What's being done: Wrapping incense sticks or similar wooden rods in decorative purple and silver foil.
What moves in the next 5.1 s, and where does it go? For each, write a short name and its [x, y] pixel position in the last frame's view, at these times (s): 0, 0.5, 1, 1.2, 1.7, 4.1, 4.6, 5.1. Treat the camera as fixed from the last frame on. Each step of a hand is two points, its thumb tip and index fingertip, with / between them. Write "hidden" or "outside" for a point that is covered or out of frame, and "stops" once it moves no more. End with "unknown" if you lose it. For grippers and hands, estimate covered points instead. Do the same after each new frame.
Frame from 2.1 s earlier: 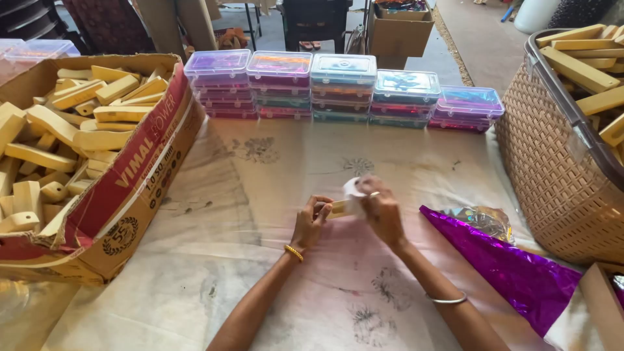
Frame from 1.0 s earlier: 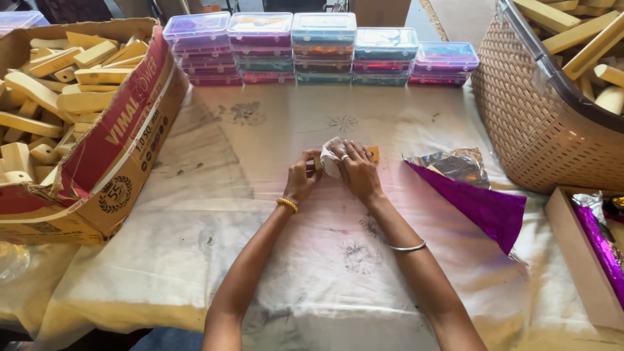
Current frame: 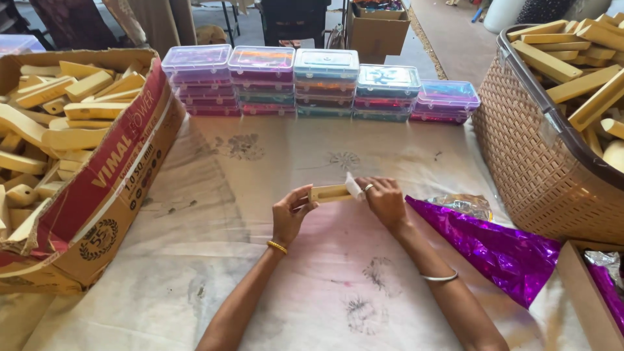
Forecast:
slotted wooden handle: [341, 193] [343, 197] [342, 200] [347, 199] [344, 209] outside stops
white wiping cloth: [355, 186] [354, 191] [339, 198] [357, 193] [351, 205] outside stops
left hand: [316, 204]/[310, 185] [321, 208]/[317, 195] [321, 210]/[319, 199] [325, 213]/[320, 200] [317, 211]/[315, 210] unknown
right hand: [362, 189]/[358, 180] [359, 192]/[359, 185] [351, 201]/[345, 191] [367, 195]/[359, 182] [354, 215]/[351, 199] unknown

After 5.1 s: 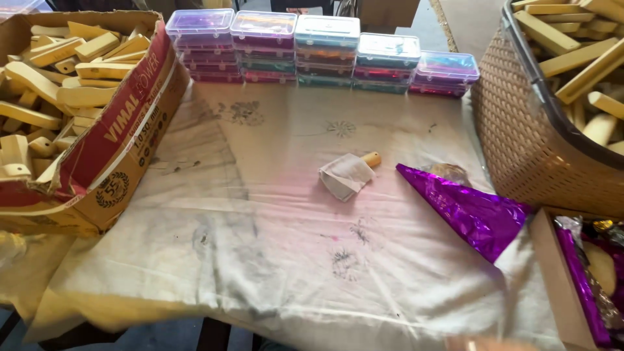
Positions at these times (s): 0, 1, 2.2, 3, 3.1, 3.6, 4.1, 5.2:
slotted wooden handle: [358, 166] [356, 152] [353, 158] [348, 157] [351, 156] [356, 159] [349, 158] [351, 154]
white wiping cloth: [346, 176] [346, 158] [345, 156] [347, 156] [359, 153] [352, 157] [344, 157] [365, 144]
left hand: outside/[231, 308] [339, 171]/[335, 157] [343, 171]/[335, 156] [323, 152]/[334, 154] [328, 155]/[337, 153] [339, 166]/[344, 158] [331, 163]/[332, 154] [335, 173]/[331, 152]
right hand: [450, 322]/[446, 295] [349, 168]/[354, 150] [353, 163]/[354, 157] [359, 163]/[356, 145] [369, 159]/[369, 142] [368, 162]/[363, 151] [358, 161]/[358, 155] [362, 163]/[360, 150]

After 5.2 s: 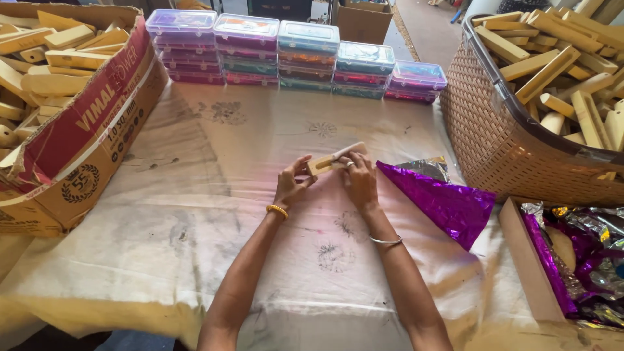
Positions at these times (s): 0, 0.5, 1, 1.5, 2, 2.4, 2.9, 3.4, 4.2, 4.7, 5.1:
slotted wooden handle: [334, 161] [340, 163] [340, 166] [341, 163] [344, 167] [346, 166] [347, 169] [346, 167] [341, 168] [341, 166] [336, 164]
white wiping cloth: [349, 152] [358, 157] [356, 156] [358, 152] [355, 165] [350, 160] [336, 169] [345, 163] [340, 165] [359, 159] [327, 166]
left hand: [315, 179]/[311, 157] [319, 177]/[317, 155] [321, 182]/[321, 158] [320, 175]/[315, 156] [327, 173]/[315, 152] [330, 180]/[318, 151] [325, 178]/[321, 154] [327, 178]/[322, 164] [327, 184]/[317, 170] [320, 176]/[311, 164] [314, 173]/[312, 161]
right hand: [343, 170]/[343, 157] [346, 167]/[347, 163] [345, 172]/[344, 164] [362, 157]/[362, 151] [362, 165]/[358, 156] [345, 165]/[346, 157] [345, 168]/[342, 156] [346, 166]/[350, 156] [332, 176]/[329, 164] [358, 167]/[363, 151] [317, 182]/[315, 167]

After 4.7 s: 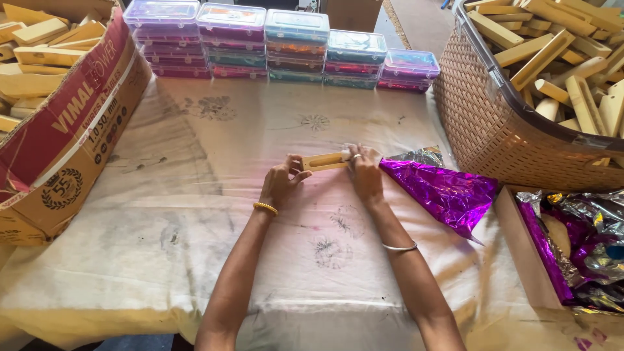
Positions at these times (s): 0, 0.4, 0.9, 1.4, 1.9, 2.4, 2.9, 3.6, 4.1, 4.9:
white wiping cloth: [349, 153] [316, 161] [331, 157] [347, 153] [333, 157] [352, 151] [350, 150] [314, 162] [326, 162] [309, 165]
left hand: [310, 172]/[300, 159] [303, 169]/[301, 157] [309, 172]/[304, 154] [305, 170]/[305, 152] [301, 168]/[301, 152] [299, 166]/[298, 153] [300, 170]/[300, 154] [299, 169]/[299, 162] [297, 168]/[298, 153] [294, 160]/[290, 148]
right hand: [348, 162]/[353, 145] [307, 178]/[304, 163] [313, 174]/[313, 162] [335, 161]/[339, 154] [325, 169]/[323, 156] [349, 159]/[354, 153] [345, 163]/[343, 154] [297, 185]/[303, 152] [307, 186]/[323, 152] [294, 195]/[300, 160]

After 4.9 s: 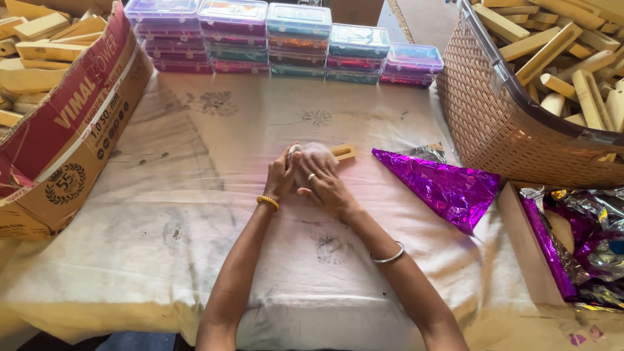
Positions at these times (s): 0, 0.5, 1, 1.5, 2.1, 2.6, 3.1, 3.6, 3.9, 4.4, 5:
slotted wooden handle: [327, 156] [331, 156] [342, 162] [342, 163] [330, 156] [330, 157] [329, 156] [328, 155] [335, 161] [331, 158] [329, 159]
white wiping cloth: [315, 159] [346, 151] [340, 155] [352, 147] [338, 148] [317, 152] [308, 153] [336, 150] [320, 156] [339, 155] [341, 158]
left hand: [300, 154]/[296, 142] [312, 163]/[315, 154] [315, 163]/[311, 154] [323, 175]/[315, 164] [299, 149]/[305, 149] [288, 144]/[305, 149] [284, 144]/[297, 144] [304, 154]/[303, 146] [294, 152]/[304, 140] [297, 147]/[299, 142] [302, 149]/[297, 140]
right hand: [300, 189]/[306, 153] [352, 157]/[347, 144] [334, 166]/[324, 150] [348, 161]/[340, 146] [337, 160]/[331, 140] [320, 163]/[312, 145] [312, 174]/[301, 155] [340, 156]/[344, 145] [313, 175]/[303, 154] [348, 160]/[343, 145] [346, 166]/[343, 146]

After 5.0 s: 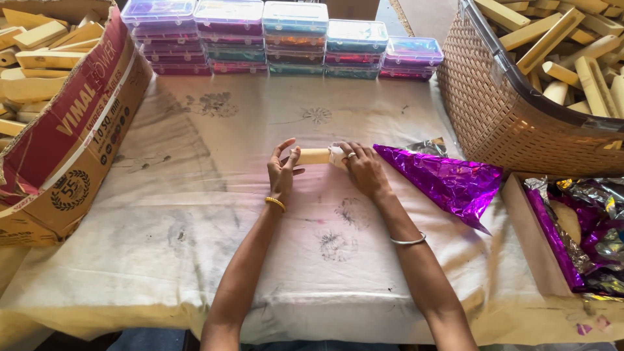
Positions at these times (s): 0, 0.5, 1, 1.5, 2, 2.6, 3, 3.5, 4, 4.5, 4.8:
slotted wooden handle: [326, 156] [312, 156] [324, 162] [337, 161] [322, 162] [288, 145] [331, 157] [342, 162] [338, 159] [329, 149] [334, 152]
white wiping cloth: [337, 155] [325, 156] [348, 145] [351, 146] [344, 145] [338, 143] [337, 133] [352, 145] [349, 142] [357, 136] [325, 150]
left hand: [298, 148]/[293, 139] [283, 142]/[281, 133] [297, 146]/[302, 150] [328, 168]/[325, 161] [313, 154]/[298, 143] [294, 152]/[296, 149] [328, 163]/[325, 156] [326, 171]/[337, 159] [327, 170]/[329, 155] [309, 153]/[307, 145] [312, 152]/[311, 151]
right hand: [343, 162]/[339, 143] [325, 165]/[330, 145] [358, 141]/[361, 156] [366, 138]/[350, 157] [356, 140]/[352, 146] [346, 144]/[343, 145] [335, 149]/[332, 131] [364, 139]/[352, 150] [362, 137]/[355, 145] [365, 135]/[368, 137] [329, 153]/[327, 136]

